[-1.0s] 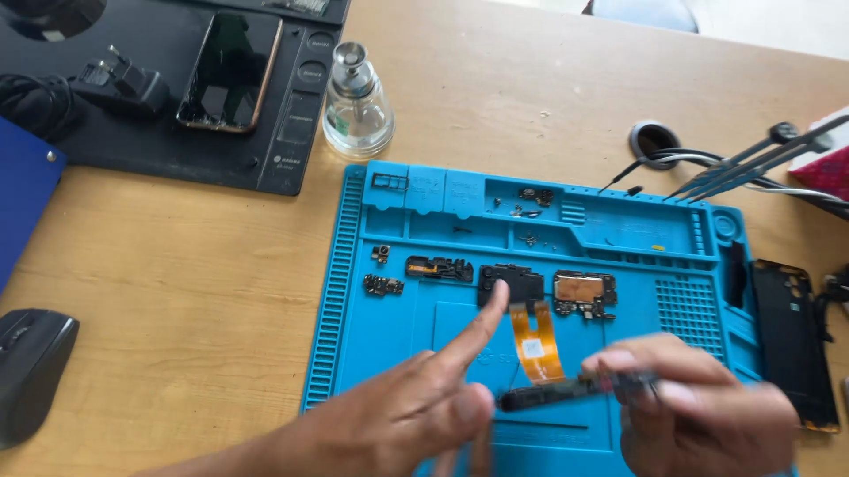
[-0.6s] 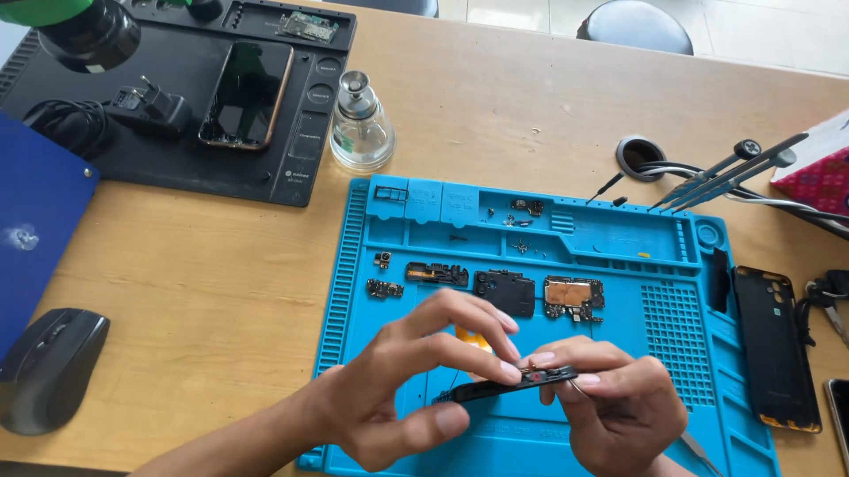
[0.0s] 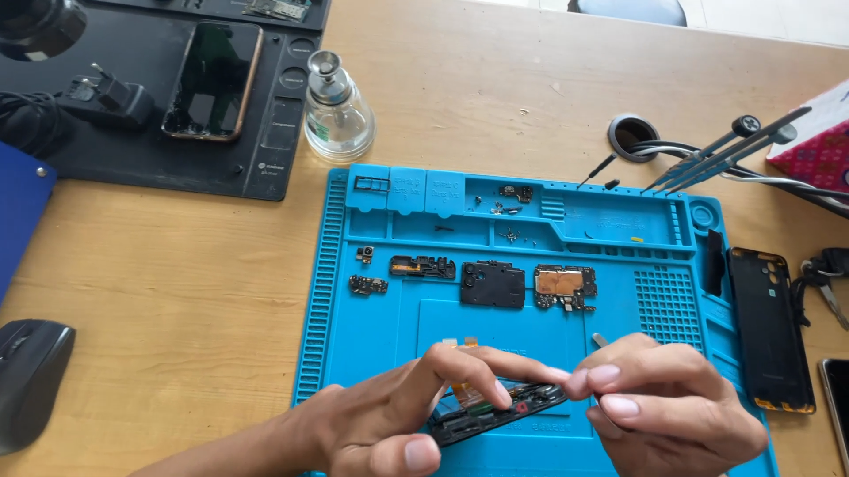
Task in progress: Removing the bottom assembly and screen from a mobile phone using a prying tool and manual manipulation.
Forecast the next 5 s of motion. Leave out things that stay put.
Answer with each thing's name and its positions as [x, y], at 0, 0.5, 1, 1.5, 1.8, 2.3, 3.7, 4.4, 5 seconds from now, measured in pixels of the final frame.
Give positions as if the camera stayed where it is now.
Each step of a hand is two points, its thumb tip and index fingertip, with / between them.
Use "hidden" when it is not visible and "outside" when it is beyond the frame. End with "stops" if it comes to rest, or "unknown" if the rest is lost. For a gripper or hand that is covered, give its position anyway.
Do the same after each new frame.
black partly disassembled phone with orange flex cable: [497, 412] [508, 420] [511, 418] [509, 417] [504, 415] [503, 423] [467, 391] stops
thin flat metal prying blade: [597, 399] [612, 436] [625, 432] [606, 438] [605, 443] [612, 442] [535, 366] [551, 365] [542, 367]
left hand: [434, 450]/[502, 407] [440, 436]/[542, 382] [442, 437]/[541, 383] [444, 434]/[539, 383] [436, 435]/[542, 387] [439, 433]/[552, 396] [442, 328]/[506, 355] stops
right hand: [594, 412]/[611, 403] [621, 447]/[635, 425] [618, 428]/[669, 408] [631, 458]/[634, 432] [651, 471]/[634, 438] [658, 464]/[640, 443] [520, 377]/[531, 356] [533, 367]/[545, 350] [520, 375]/[536, 355]

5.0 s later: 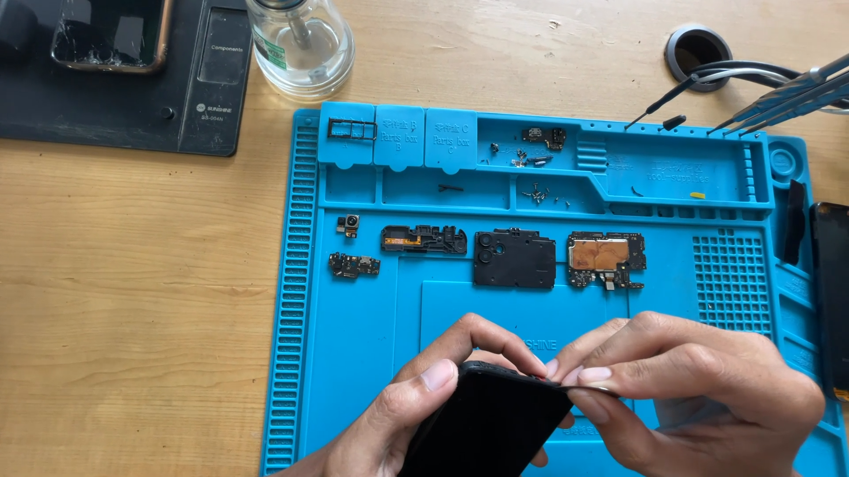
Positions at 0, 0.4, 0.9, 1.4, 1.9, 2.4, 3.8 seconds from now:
black partly disassembled phone with orange flex cable: [488, 424] [481, 422] [476, 423] [432, 401] [473, 398] [486, 392] [489, 400]
thin flat metal prying blade: [592, 388] [572, 380] [546, 374] [601, 291] hidden hidden hidden
left hand: [450, 346]/[532, 372] [457, 345]/[524, 370] [464, 318]/[518, 371] [415, 290]/[504, 289] [495, 347]/[497, 266] [487, 359]/[496, 293] [481, 359]/[484, 343]
right hand: [559, 396]/[585, 373] [551, 388]/[570, 376] [533, 387]/[545, 366] [593, 301]/[598, 298] [566, 415]/[517, 342] [523, 396]/[514, 350] [532, 392]/[518, 356]

